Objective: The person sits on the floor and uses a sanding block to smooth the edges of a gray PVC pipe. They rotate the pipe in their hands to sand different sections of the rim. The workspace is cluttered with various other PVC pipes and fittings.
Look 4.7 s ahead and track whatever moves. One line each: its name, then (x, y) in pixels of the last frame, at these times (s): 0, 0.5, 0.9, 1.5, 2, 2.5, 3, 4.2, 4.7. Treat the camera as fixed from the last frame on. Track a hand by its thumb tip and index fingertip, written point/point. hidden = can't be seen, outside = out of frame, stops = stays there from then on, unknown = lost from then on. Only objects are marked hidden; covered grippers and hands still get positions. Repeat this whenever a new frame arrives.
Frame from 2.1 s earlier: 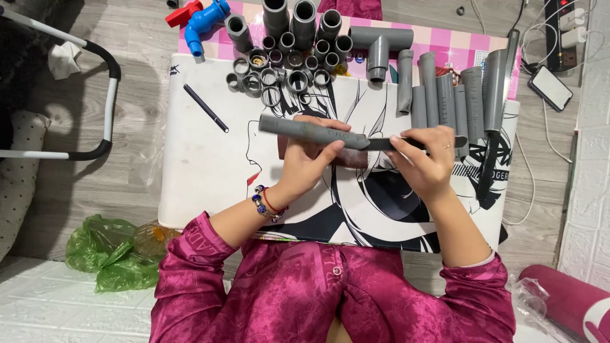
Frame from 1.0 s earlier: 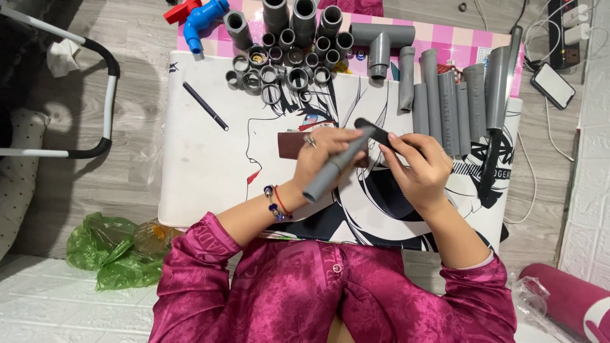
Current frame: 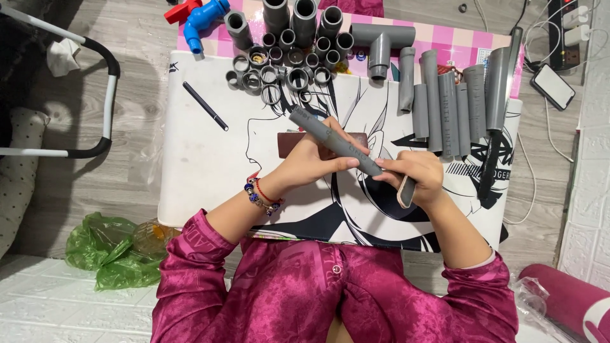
gray PVC pipe with tapered tip: (335, 141) (337, 144) (336, 145) (339, 139) (330, 133) (327, 128) (340, 141) (322, 115) (333, 135)
black sanding stick: (409, 187) (413, 183) (414, 178) (412, 180) (403, 163) (400, 153) (395, 152) (383, 150) (403, 198)
left hand: (354, 162)/(345, 142) (354, 167)/(349, 147) (353, 168)/(349, 149) (356, 164)/(357, 142) (354, 157)/(356, 132) (348, 150)/(348, 129) (356, 153)/(354, 139) (344, 133)/(341, 116) (352, 162)/(357, 139)
right hand: (374, 172)/(375, 161) (373, 187)/(374, 174) (376, 188)/(376, 175) (370, 182)/(373, 171) (400, 202)/(382, 138) (380, 154)/(390, 140) (374, 151)/(384, 137) (369, 154)/(379, 138) (367, 192)/(388, 178)

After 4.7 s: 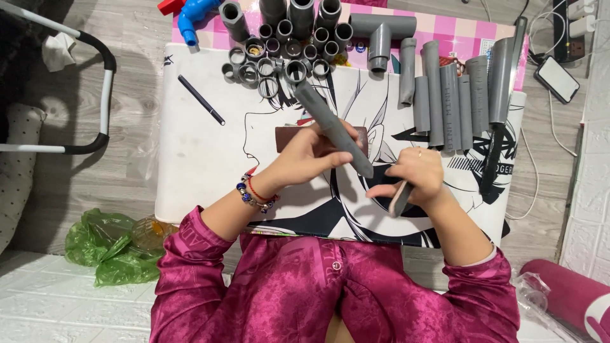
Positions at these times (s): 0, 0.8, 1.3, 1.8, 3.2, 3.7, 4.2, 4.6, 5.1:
gray PVC pipe with tapered tip: (333, 130) (344, 136) (333, 146) (330, 142) (333, 131) stops
black sanding stick: (404, 193) (389, 191) (381, 191) (378, 193) stops
left hand: (352, 157)/(357, 133) (356, 164)/(361, 141) (366, 184)/(366, 167) (357, 182)/(360, 170) (365, 171)/(358, 169) (365, 173)/(360, 169) (367, 175)/(362, 170) (366, 168)/(359, 167) (366, 169)/(359, 167)
right hand: (367, 187)/(389, 173) (362, 188)/(373, 171) (367, 181)/(366, 173) (365, 181)/(359, 170) (361, 174)/(363, 172) (362, 174)/(364, 171) (359, 176)/(365, 174) (362, 173)/(364, 168) (363, 172)/(364, 169)

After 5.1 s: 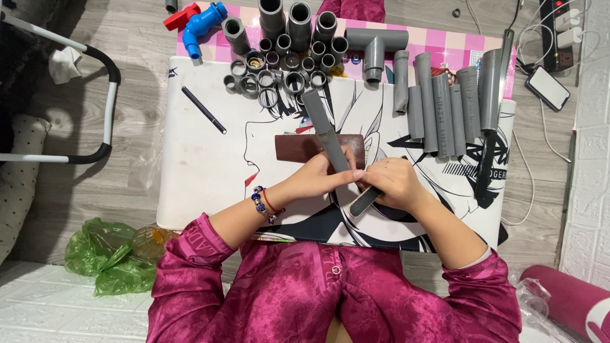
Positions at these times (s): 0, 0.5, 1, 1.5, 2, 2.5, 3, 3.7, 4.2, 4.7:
gray PVC pipe with tapered tip: (328, 137) (327, 136) (328, 136) (331, 136) (328, 139) (313, 142) (325, 150) (327, 157) (324, 157) (112, 162)
black sanding stick: (370, 197) (370, 197) (369, 196) (371, 196) (376, 191) (374, 179) (378, 175) (374, 185) (396, 183) (509, 207)
left hand: (360, 175)/(354, 173) (360, 174)/(354, 172) (360, 175)/(354, 173) (360, 179)/(354, 172) (359, 178)/(355, 170) (355, 162)/(353, 150) (358, 171)/(367, 161) (363, 183)/(372, 170) (360, 187)/(367, 172) (163, 168)/(159, 161)
right hand: (358, 178)/(358, 175) (358, 178)/(357, 175) (357, 179)/(357, 176) (355, 182)/(358, 176) (362, 183)/(359, 168) (367, 186)/(365, 169) (363, 183)/(376, 172) (359, 186)/(374, 169) (382, 191)/(392, 170) (501, 204)/(502, 214)

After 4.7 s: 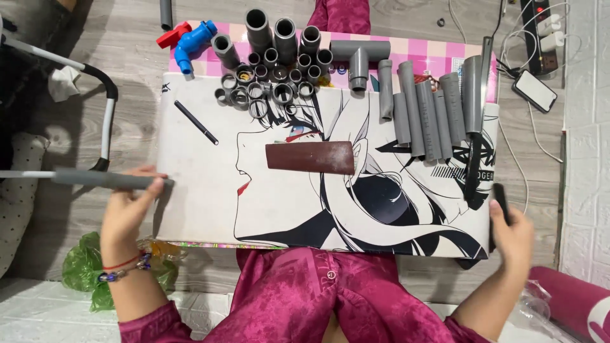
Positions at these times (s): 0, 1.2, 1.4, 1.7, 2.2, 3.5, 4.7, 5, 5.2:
gray PVC pipe with tapered tip: (111, 179) (205, 161) (289, 164) (300, 171) (300, 171) (297, 175) stops
black sanding stick: (502, 208) (408, 185) (384, 179) (383, 171) (370, 172) (362, 174) stops
left hand: (160, 183)/(156, 177) (264, 170)/(266, 156) (335, 163)/(340, 146) (338, 160)/(340, 143) (338, 169)/(346, 155) (336, 169)/(336, 164) stops
right hand: (494, 205)/(496, 215) (449, 175)/(436, 161) (368, 191)/(366, 166) (376, 183)/(375, 157) (360, 179)/(357, 156) (356, 179)/(351, 161) stops

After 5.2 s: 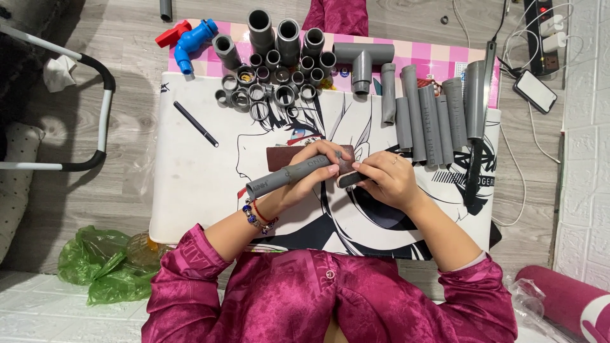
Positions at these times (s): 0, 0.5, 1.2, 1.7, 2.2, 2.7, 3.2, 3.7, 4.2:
gray PVC pipe with tapered tip: (295, 173) (291, 168) (290, 167) (289, 169) (289, 168) (288, 154) (289, 143) stops
left hand: (336, 167)/(337, 163) (333, 165)/(341, 157) (333, 166)/(338, 161) (333, 167)/(338, 162) (335, 168)/(338, 164) (331, 161)/(332, 145) (329, 158)/(328, 141) stops

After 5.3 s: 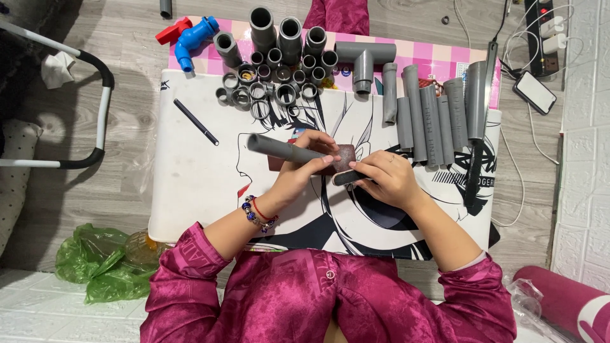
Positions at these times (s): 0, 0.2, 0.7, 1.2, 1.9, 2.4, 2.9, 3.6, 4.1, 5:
gray PVC pipe with tapered tip: (291, 152) (289, 151) (292, 155) (293, 157) (293, 155) (293, 156) (292, 155) (289, 150) (301, 145) (319, 152)
black sanding stick: (361, 174) (361, 174) (361, 174) (360, 174) (359, 174) (359, 174) (358, 174) (364, 168) (366, 170) (379, 169)
left hand: (332, 155)/(332, 142) (330, 155)/(331, 142) (332, 159)/(332, 145) (333, 159)/(333, 148) (333, 161)/(337, 157) (333, 161)/(336, 157) (335, 163)/(340, 158) (331, 152)/(331, 145) (337, 158)/(330, 142) (347, 180)/(343, 158)

